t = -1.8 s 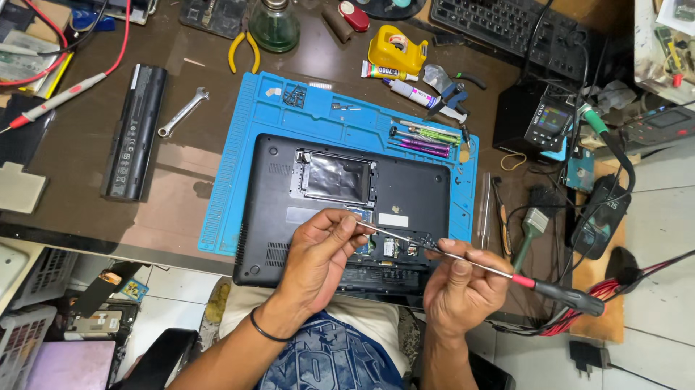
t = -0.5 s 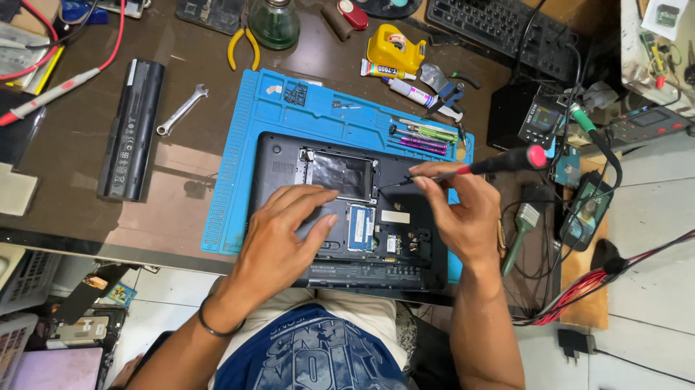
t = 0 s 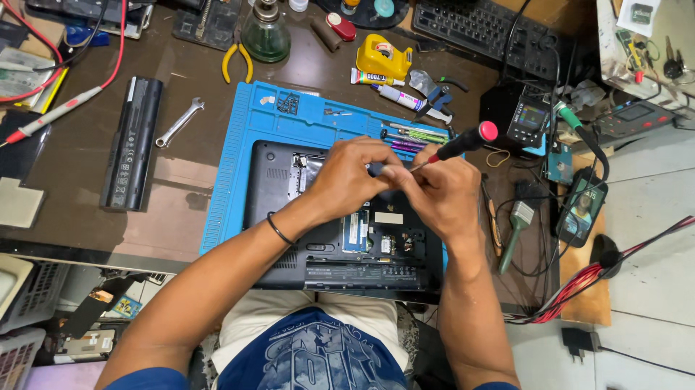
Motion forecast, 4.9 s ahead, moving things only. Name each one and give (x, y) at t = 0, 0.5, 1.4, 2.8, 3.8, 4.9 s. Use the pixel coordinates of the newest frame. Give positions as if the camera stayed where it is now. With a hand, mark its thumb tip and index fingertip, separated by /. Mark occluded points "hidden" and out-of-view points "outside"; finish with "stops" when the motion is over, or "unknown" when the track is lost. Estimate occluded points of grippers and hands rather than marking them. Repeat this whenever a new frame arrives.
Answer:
long screwdriver with black and red handle: (433, 159) (447, 159) (505, 192) (483, 192) (499, 192) (468, 198)
left hand: (405, 170)/(403, 176) (398, 170)/(419, 149) (368, 191)/(366, 188) (374, 177)/(377, 167) (360, 175)/(360, 169) (403, 187)/(410, 186)
right hand: (392, 165)/(425, 194) (418, 154)/(426, 158) (489, 182)/(477, 186) (470, 184)/(460, 188) (520, 196)/(497, 187) (471, 197)/(449, 194)

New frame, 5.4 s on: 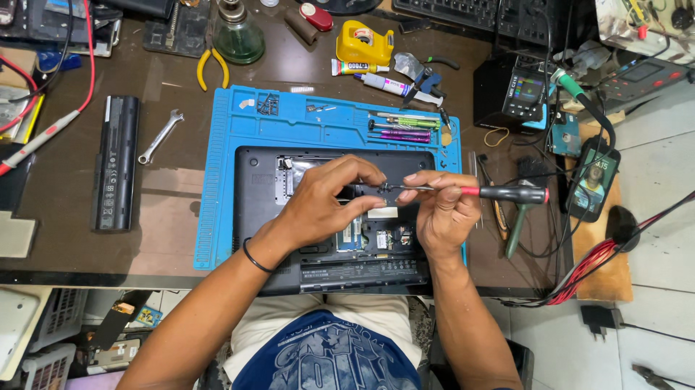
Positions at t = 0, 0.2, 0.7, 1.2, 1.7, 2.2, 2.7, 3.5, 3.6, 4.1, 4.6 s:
long screwdriver with black and red handle: (456, 190) (454, 195) (471, 192) (489, 198) (483, 203) (466, 176) (468, 182) (477, 186) (476, 186) (356, 246) (265, 269)
left hand: (382, 202)/(379, 182) (383, 197)/(378, 186) (358, 167)/(358, 163) (337, 155)/(341, 151) (335, 150)/(343, 155) (340, 147)/(340, 147) (333, 143)/(337, 144) (342, 170)/(344, 138) (316, 169)/(321, 125) (207, 275)/(233, 265) (231, 311)/(229, 281)
right hand: (460, 189)/(437, 186) (458, 195)/(435, 190) (486, 195)/(459, 189) (515, 207)/(489, 196) (510, 211)/(483, 200) (486, 177)/(467, 170) (484, 182)/(469, 174) (470, 184)/(465, 177) (471, 184)/(465, 176) (308, 268)/(307, 263) (223, 297)/(218, 292)

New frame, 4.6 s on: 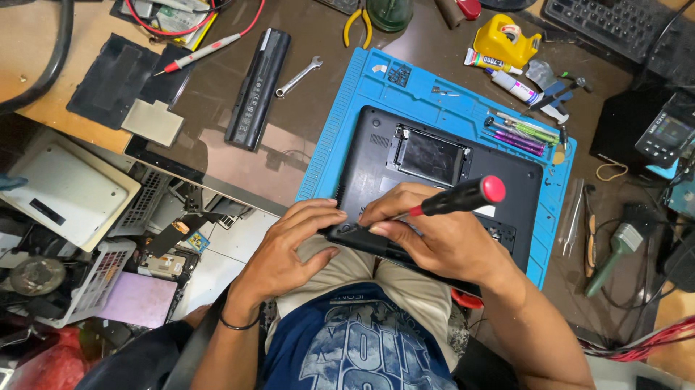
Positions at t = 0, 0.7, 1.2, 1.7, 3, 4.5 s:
long screwdriver with black and red handle: (417, 211) (364, 229) (351, 228) (350, 232) hidden hidden
left hand: (337, 248)/(346, 220) (320, 231)/(334, 209) (329, 234)/(326, 208) (354, 245)/(337, 222) (334, 231)/(355, 225) (356, 248)/(319, 266)
right hand: (370, 224)/(367, 219) (342, 240)/(345, 236) (337, 238)/(348, 235) (336, 239)/(354, 235) (400, 269)/(374, 252) (335, 293)/(396, 256)

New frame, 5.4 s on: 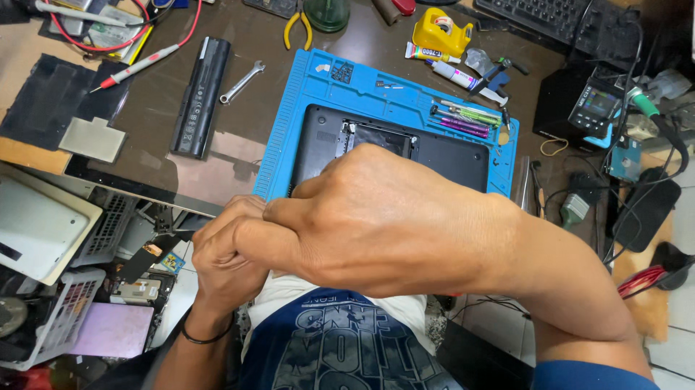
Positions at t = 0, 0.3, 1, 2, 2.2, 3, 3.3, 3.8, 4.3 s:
long screwdriver with black and red handle: hidden hidden (462, 203) (473, 228) (485, 229) (509, 325) (510, 302) (504, 281) (502, 274)
left hand: (282, 227)/(271, 238) (309, 252)/(288, 214) (374, 211)/(376, 193) (416, 215)/(419, 215) (423, 214)/(427, 212) (453, 275)/(451, 276) (456, 266)/(453, 262) (461, 250)/(460, 239) (468, 238)/(465, 233)
right hand: (296, 229)/(277, 235) (297, 233)/(239, 227) (510, 196)/(525, 192) (544, 232)/(524, 226) (531, 238)/(550, 221) (534, 362)/(539, 348) (510, 309)/(493, 293) (490, 278)/(489, 270) (490, 270)/(488, 267)

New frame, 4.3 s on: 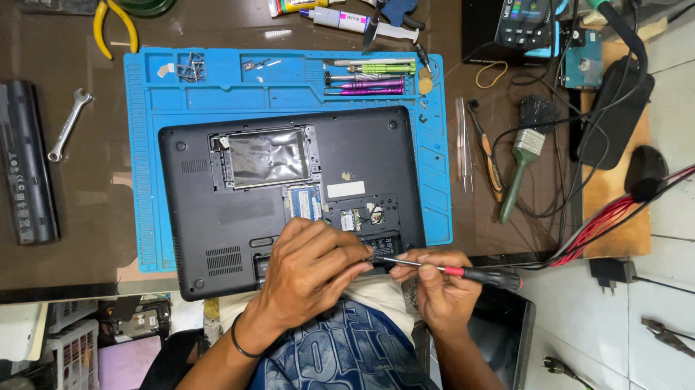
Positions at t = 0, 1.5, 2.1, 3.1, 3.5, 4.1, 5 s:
long screwdriver with black and red handle: (439, 268) (427, 294) (431, 282) (406, 345) (405, 351) (475, 298) (478, 321)
left hand: (371, 262)/(368, 254) (363, 284)/(357, 270) (363, 281)/(361, 268) (339, 322)/(340, 319) (331, 323)/(332, 319) (285, 266)/(292, 265) (305, 271)/(310, 272)
right hand: (425, 266)/(424, 260) (414, 294)/(412, 284) (421, 278)/(419, 276) (387, 344)/(387, 330) (388, 349)/(386, 335) (454, 302)/(489, 289) (447, 315)/(480, 311)

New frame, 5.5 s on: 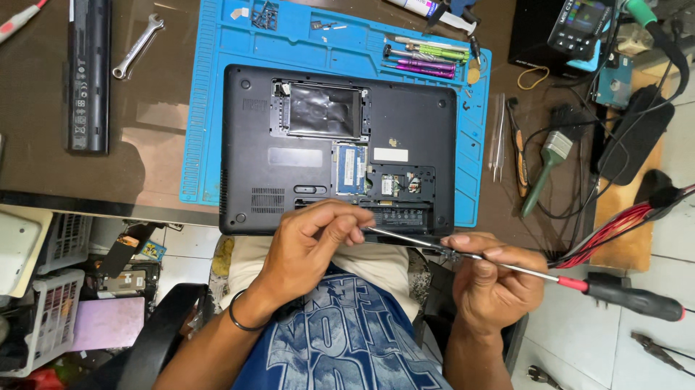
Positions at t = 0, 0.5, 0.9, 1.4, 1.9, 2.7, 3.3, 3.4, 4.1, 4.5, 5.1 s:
long screwdriver with black and red handle: (536, 274) (486, 253) (501, 247) (514, 249) (501, 246) (477, 261) (482, 264) (478, 274) (469, 255) (539, 251) (472, 227)
left hand: (352, 218)/(370, 218) (266, 225)/(271, 211) (253, 215)/(261, 203) (257, 212)/(266, 201) (258, 214)/(267, 203) (434, 270)/(427, 247) (433, 267)/(448, 250) (439, 260)/(432, 251) (432, 254)/(427, 251) (417, 260)/(430, 217) (397, 241)/(403, 217)
right hand: (485, 264)/(493, 256) (431, 250)/(434, 246) (448, 242)/(450, 240) (467, 244)/(469, 242) (455, 244)/(455, 242) (415, 250)/(450, 257) (449, 276)/(466, 259) (425, 287)/(469, 269) (452, 270)/(476, 240) (537, 253)/(560, 234) (498, 224)/(505, 221)

